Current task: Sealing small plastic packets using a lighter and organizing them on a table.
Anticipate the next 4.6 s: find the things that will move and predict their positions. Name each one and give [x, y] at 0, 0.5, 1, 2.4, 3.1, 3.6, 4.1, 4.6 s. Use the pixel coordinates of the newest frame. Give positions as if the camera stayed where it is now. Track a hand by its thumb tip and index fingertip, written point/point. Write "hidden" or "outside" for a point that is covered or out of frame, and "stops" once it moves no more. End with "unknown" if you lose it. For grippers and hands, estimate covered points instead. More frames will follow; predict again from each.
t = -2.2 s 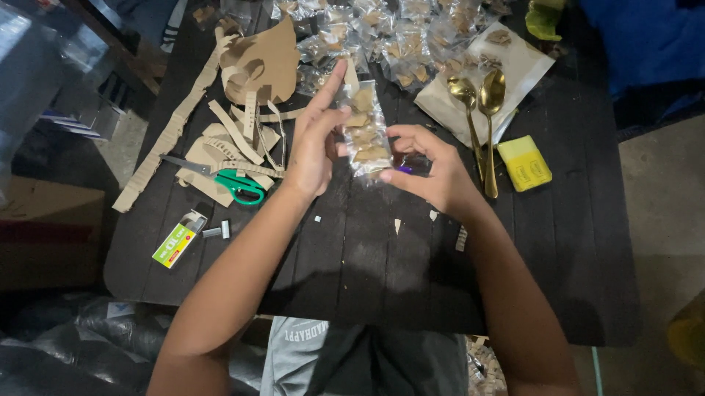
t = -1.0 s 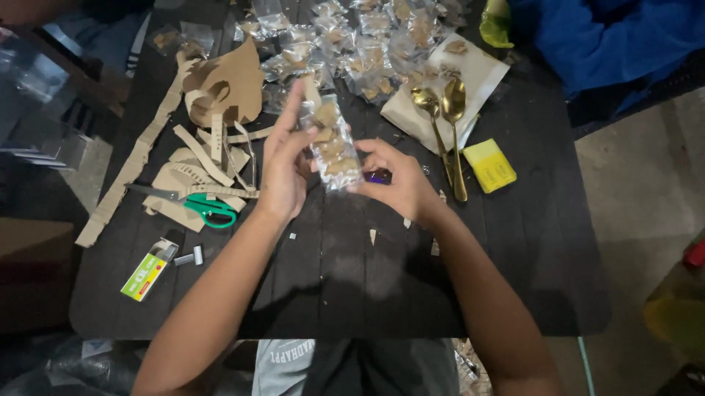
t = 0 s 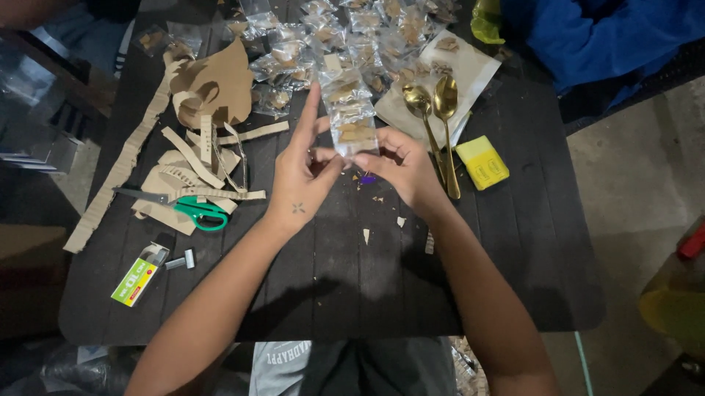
cardboard strip with stapled packets: [348, 110] [348, 109] [362, 122] [349, 162] [304, 138] [333, 164] [345, 182] [326, 180]
small clear snack packet: hidden hidden hidden hidden hidden [369, 125] [362, 142] [343, 136]
left hand: [338, 157]/[309, 86] [343, 154]/[308, 89] [349, 161]/[325, 96] [350, 162]/[343, 98] [306, 145]/[278, 74] [332, 134]/[327, 109] [345, 141]/[347, 141] [327, 136]/[340, 140]
right hand: [351, 159]/[355, 141] [355, 155]/[357, 149] [362, 141]/[357, 138] [351, 155]/[359, 170] [341, 116]/[352, 86] [383, 122]/[400, 99] [378, 129]/[390, 122] [364, 136]/[359, 136]

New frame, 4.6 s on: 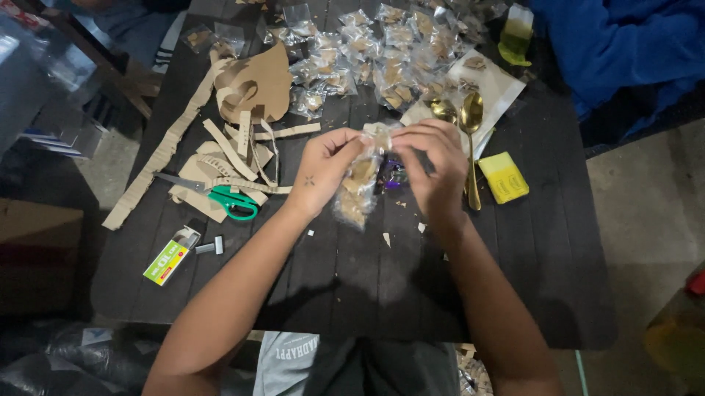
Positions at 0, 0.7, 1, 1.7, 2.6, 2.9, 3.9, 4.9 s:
cardboard strip with stapled packets: [360, 179] [386, 181] [386, 178] [384, 176] [381, 172] [381, 185] [377, 189] [351, 149]
small purple stapler: [397, 176] hidden hidden hidden [418, 157] [416, 167] [408, 158] [399, 157]
small clear snack packet: [380, 140] [393, 155] [389, 155] [390, 154] hidden hidden hidden hidden
left hand: [366, 138]/[377, 143] [391, 166]/[402, 129] [381, 157]/[397, 127] [389, 163]/[398, 128] [384, 164]/[399, 129] [390, 172]/[409, 140] [380, 168]/[406, 137] [345, 131]/[344, 91]
right hand: [399, 141]/[396, 140] [389, 150]/[431, 88] [391, 154]/[411, 105] [398, 144]/[412, 121] [395, 183]/[398, 143] [387, 192]/[390, 154] [375, 168]/[380, 149] [377, 128]/[379, 116]

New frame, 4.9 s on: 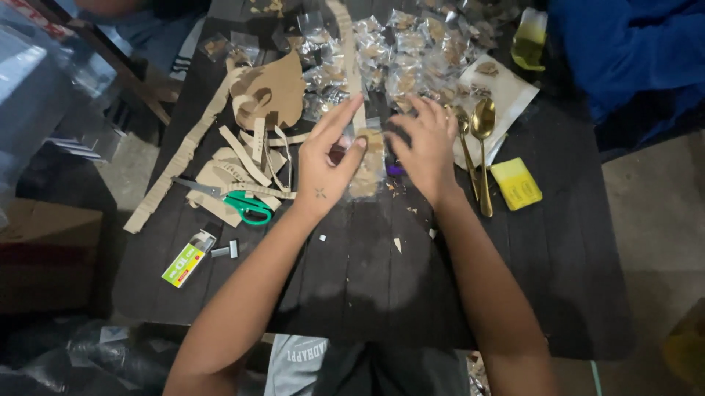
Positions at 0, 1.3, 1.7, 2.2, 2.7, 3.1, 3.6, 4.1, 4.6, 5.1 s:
cardboard strip with stapled packets: [366, 154] [379, 180] [377, 158] [362, 136] [356, 144] [379, 165] [380, 165] [349, 159] stops
small clear snack packet: hidden hidden hidden hidden [387, 130] [405, 148] [405, 141] [333, 109] [326, 101] [326, 99]
pile of clear snack packets: [388, 62] [388, 62] [354, 55] [367, 61] [384, 73] stops
left hand: [360, 137]/[360, 98] [372, 205]/[382, 176] [373, 181]/[383, 151] [353, 134]/[360, 101] [342, 129]/[349, 96] [395, 145]/[394, 127] [381, 135]/[387, 133] [327, 95]/[330, 94] [314, 106]/[323, 100] [313, 108]/[326, 103]
right hand: [390, 133]/[392, 121] [436, 26]/[454, 28] [385, 58]/[401, 46] [414, 45]/[429, 29] [383, 141]/[391, 130] [425, 144]/[428, 134] [427, 147]/[432, 119] [360, 224]/[365, 154] [361, 212]/[362, 159] [366, 198]/[362, 168]

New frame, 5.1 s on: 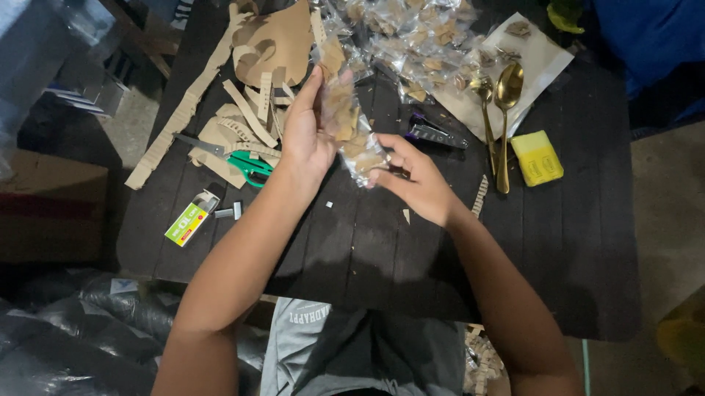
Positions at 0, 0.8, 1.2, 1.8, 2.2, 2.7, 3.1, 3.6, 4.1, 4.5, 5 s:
cardboard strip with stapled packets: [349, 130] [364, 118] [378, 127] [397, 146] [407, 156] [421, 169] [414, 170] [409, 152] [411, 167] [413, 178] [410, 183]
small purple stapler: [436, 132] [436, 132] [436, 132] [436, 132] [436, 132] [436, 132] [444, 129] [452, 125] [459, 122] [467, 138] [457, 139]
small clear snack packet: [333, 61] [350, 63] [376, 78] [418, 123] [448, 129] [432, 139] [429, 139] hidden hidden hidden hidden
left hand: [318, 70]/[333, 65] [336, 74]/[345, 68] [355, 79]/[365, 73] [406, 112]/[409, 103] [414, 126]/[426, 95] [428, 144]/[450, 109] [416, 142]/[443, 115] [412, 129]/[433, 102] [417, 141]/[438, 112] [421, 150]/[444, 121] [422, 155]/[444, 122]
right hand: [371, 173]/[369, 140] [382, 152]/[395, 171] [377, 146]/[384, 146] [432, 131]/[468, 86] [470, 117]/[471, 113] [433, 127]/[452, 107] [454, 121]/[460, 97] [421, 145]/[426, 119] [455, 131]/[442, 118] [435, 147]/[437, 165] [424, 138]/[416, 145]

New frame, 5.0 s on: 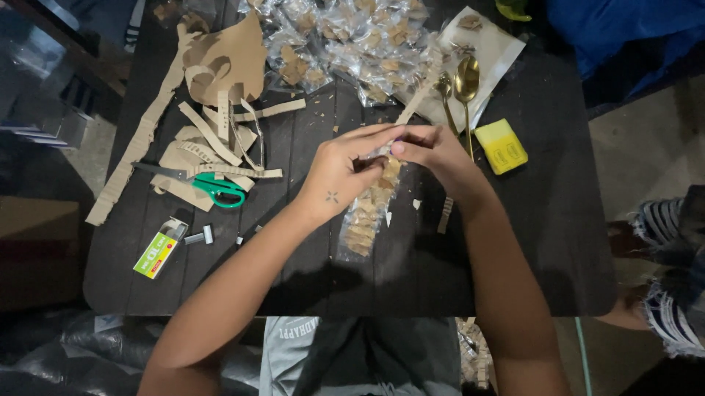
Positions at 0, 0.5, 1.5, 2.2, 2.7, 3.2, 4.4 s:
cardboard strip with stapled packets: [376, 187] [371, 186] [330, 146] [336, 146] [360, 161] [377, 172] [363, 167]
small purple stapler: [399, 145] [399, 143] [373, 162] [373, 162] [373, 162] hidden hidden
small clear snack packet: hidden hidden hidden [401, 107] [390, 132] [388, 136] hidden
left hand: [384, 159]/[400, 124] [378, 160]/[395, 125] [313, 108]/[311, 65] [326, 112]/[325, 75] [367, 135]/[367, 88] [383, 143]/[387, 100] [362, 130]/[374, 103]
right hand: [380, 142]/[375, 150] [376, 148]/[387, 149] [353, 135]/[357, 110] [397, 115]/[397, 106] [400, 113]/[406, 106] [387, 122]/[397, 118] [378, 166]/[386, 151]

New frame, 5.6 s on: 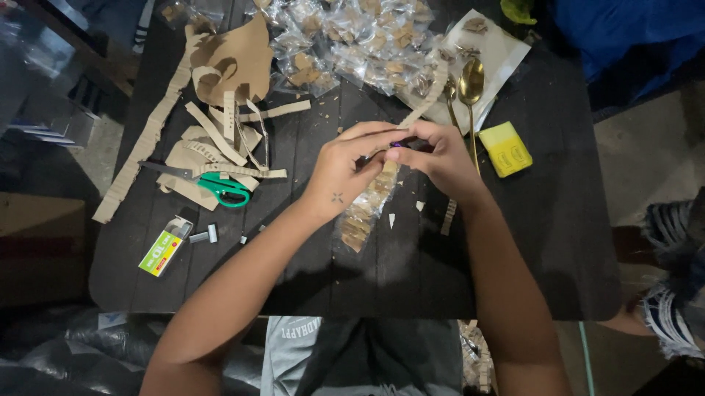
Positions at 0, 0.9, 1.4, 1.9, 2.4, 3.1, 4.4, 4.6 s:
cardboard strip with stapled packets: [378, 184] [372, 185] [346, 161] [342, 160] [343, 163] [352, 135] [329, 112] [330, 111]
small purple stapler: [408, 143] [399, 142] [399, 143] [387, 154] stops
small clear snack packet: hidden hidden hidden hidden [430, 112] [397, 125] stops
left hand: [386, 152]/[406, 130] [400, 157]/[390, 106] [337, 127]/[353, 94] [327, 125]/[342, 86] [330, 128]/[347, 94] [332, 101]/[338, 77] [308, 92]/[295, 50] [309, 92]/[296, 50]
right hand: [388, 153]/[399, 153] [379, 149]/[386, 136] [376, 156]/[394, 125] [375, 134]/[396, 109] [413, 116]/[421, 99] [387, 131]/[392, 106] [355, 185]/[343, 147] [357, 171]/[340, 152]

